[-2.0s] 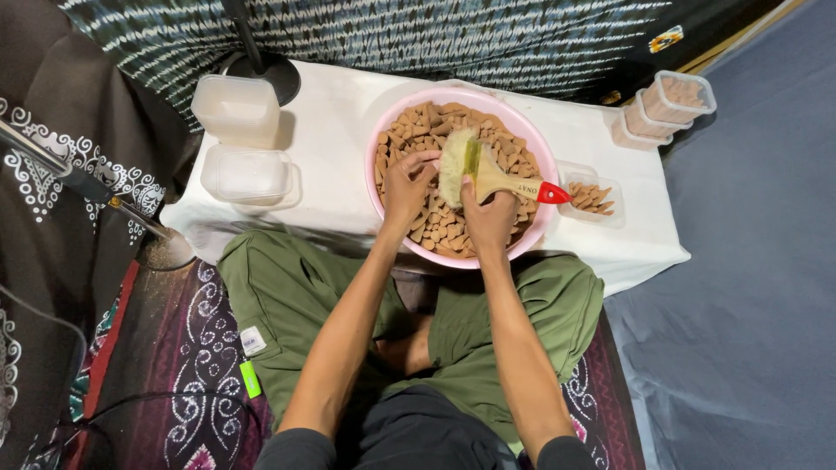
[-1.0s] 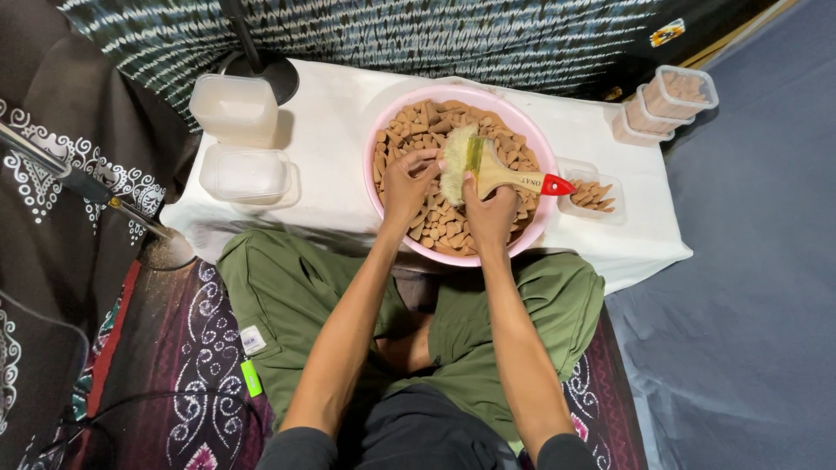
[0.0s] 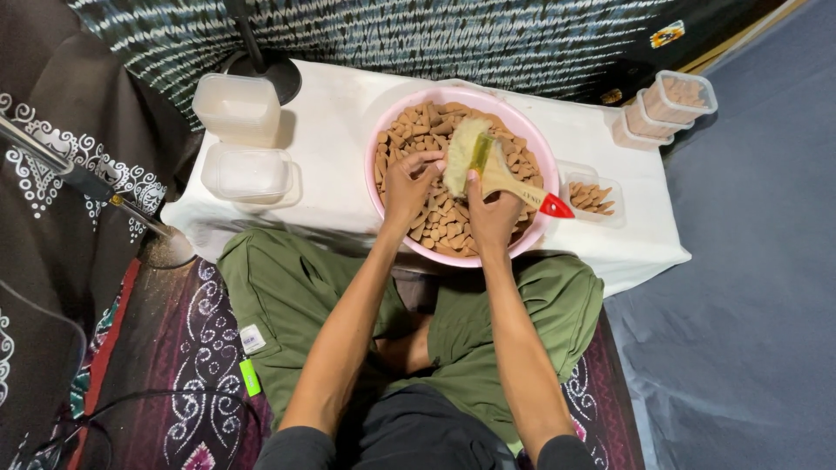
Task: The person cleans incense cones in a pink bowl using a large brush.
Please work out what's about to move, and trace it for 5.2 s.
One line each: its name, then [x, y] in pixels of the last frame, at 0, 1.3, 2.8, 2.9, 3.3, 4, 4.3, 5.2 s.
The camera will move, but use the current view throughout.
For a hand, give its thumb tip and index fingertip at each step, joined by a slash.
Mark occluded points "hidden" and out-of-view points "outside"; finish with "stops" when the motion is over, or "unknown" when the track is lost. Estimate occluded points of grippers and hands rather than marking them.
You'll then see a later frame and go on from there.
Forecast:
right hand: [470, 172]/[485, 165] [467, 180]/[478, 175] [484, 173]/[495, 162] [480, 178]/[491, 167] [489, 170]/[500, 161] [475, 175]/[486, 168] [472, 181]/[483, 175] [493, 161]/[484, 174]

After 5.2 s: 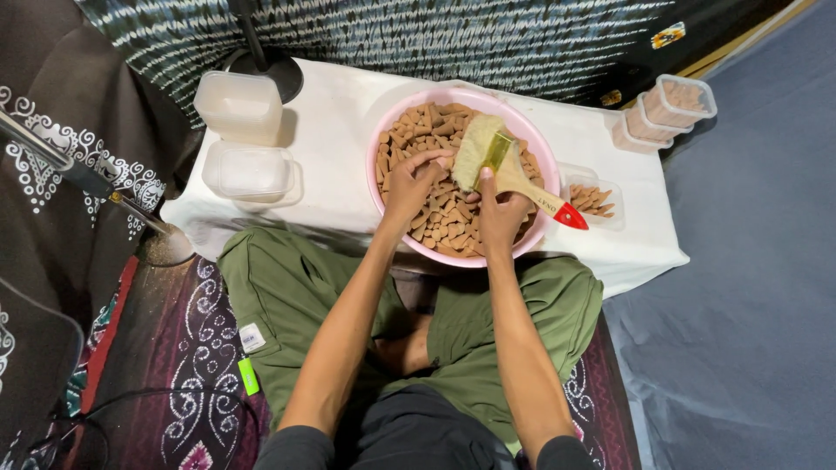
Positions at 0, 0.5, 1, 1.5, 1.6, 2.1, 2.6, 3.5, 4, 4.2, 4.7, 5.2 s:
right hand: [496, 162]/[486, 175] [481, 177]/[489, 171] [486, 172]/[483, 181] [476, 180]/[487, 175] [478, 175]/[492, 169] [473, 182]/[488, 176] [477, 179]/[485, 175] [490, 173]/[497, 166] [475, 179]/[487, 172] [481, 173]/[493, 167] [478, 178]/[490, 171] [485, 171]/[498, 163]

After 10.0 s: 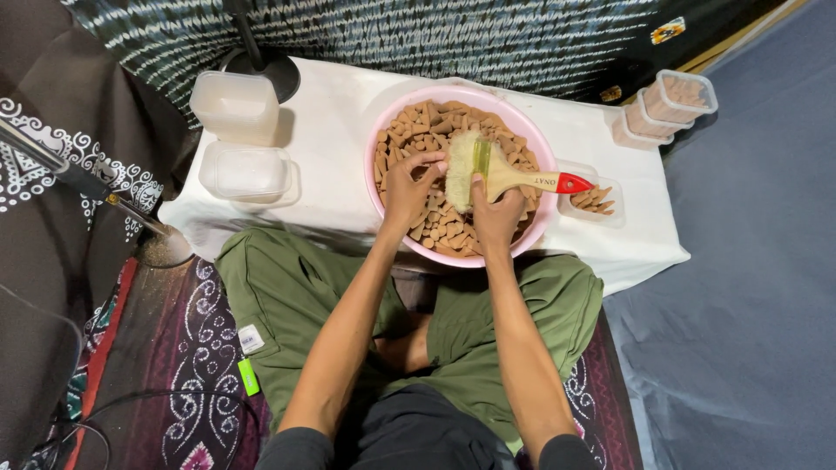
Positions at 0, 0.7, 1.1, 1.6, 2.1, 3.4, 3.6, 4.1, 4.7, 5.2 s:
large wooden brush with red-tipped handle: [500, 175] [502, 172] [500, 173] [500, 175] [514, 172] [671, 204] [661, 205] [581, 164] [495, 158] [518, 163]
small brown incense cone: [444, 161] [443, 160] [443, 159] [439, 158] [451, 163] [588, 187] hidden hidden hidden hidden
small brown incense cone: hidden hidden hidden hidden hidden hidden hidden hidden [432, 176] [434, 157]
left hand: [446, 164]/[446, 154] [442, 164]/[446, 153] [447, 161]/[443, 153] [439, 156]/[438, 146] [455, 170]/[451, 153] [584, 187]/[577, 190] [586, 181]/[581, 184] [486, 140]/[496, 140] [427, 183]/[434, 182] [433, 159]/[433, 152]
right hand: [477, 178]/[483, 173] [482, 171]/[482, 177] [480, 175]/[480, 183] [474, 176]/[478, 178] [499, 164]/[494, 173] [654, 192]/[662, 188] [641, 196]/[648, 191] [552, 165]/[563, 160] [469, 163]/[476, 165] [492, 163]/[506, 155]

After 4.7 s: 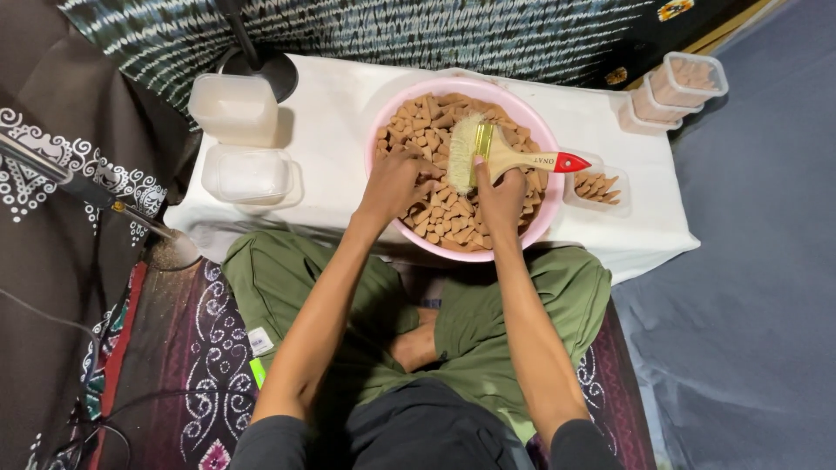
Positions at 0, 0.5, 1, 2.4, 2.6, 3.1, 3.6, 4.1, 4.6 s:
large wooden brush with red-tipped handle: [502, 154] [526, 159] [517, 164] [513, 171] [515, 170] [523, 170] [518, 171] [523, 169] [526, 166]
small brown incense cone: [438, 174] [440, 155] [461, 159] stops
left hand: [433, 181]/[440, 179] [439, 157]/[438, 150] [464, 164]/[461, 153] [460, 161]/[456, 153] [460, 161]/[455, 152] [454, 158]/[451, 154] [465, 166]/[457, 153] stops
right hand: [475, 161]/[482, 161] [499, 160]/[513, 150] [490, 172]/[504, 163] [488, 177]/[495, 173] [495, 172]/[504, 163] stops

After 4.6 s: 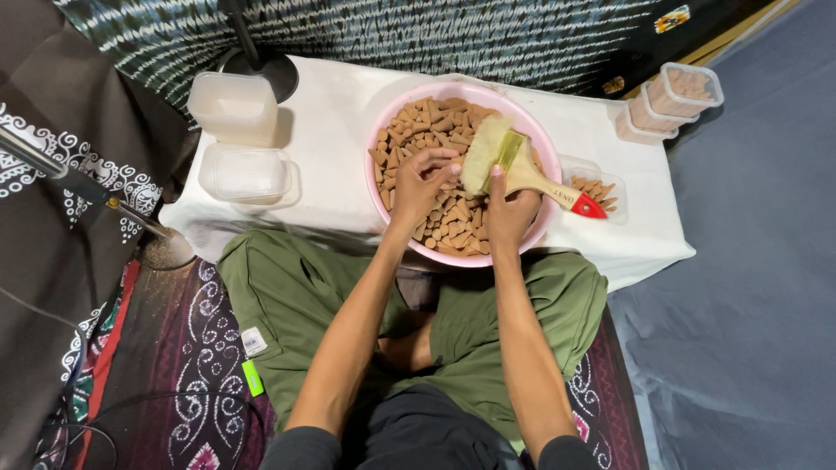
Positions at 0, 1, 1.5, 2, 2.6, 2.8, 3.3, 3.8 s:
large wooden brush with red-tipped handle: [521, 167] [510, 175] [510, 172] [510, 172] [502, 172] [516, 167] stops
left hand: [459, 166]/[455, 152] [447, 161]/[450, 147] [454, 163]/[444, 152] [454, 158]/[452, 144] [441, 156]/[448, 146] [456, 161]/[458, 149] stops
right hand: [493, 170]/[504, 163] [486, 178]/[495, 169] [488, 172]/[498, 166] [484, 175]/[495, 168] [481, 180]/[487, 182] [494, 165]/[497, 172] [485, 172]/[487, 180] [494, 172]/[497, 173]

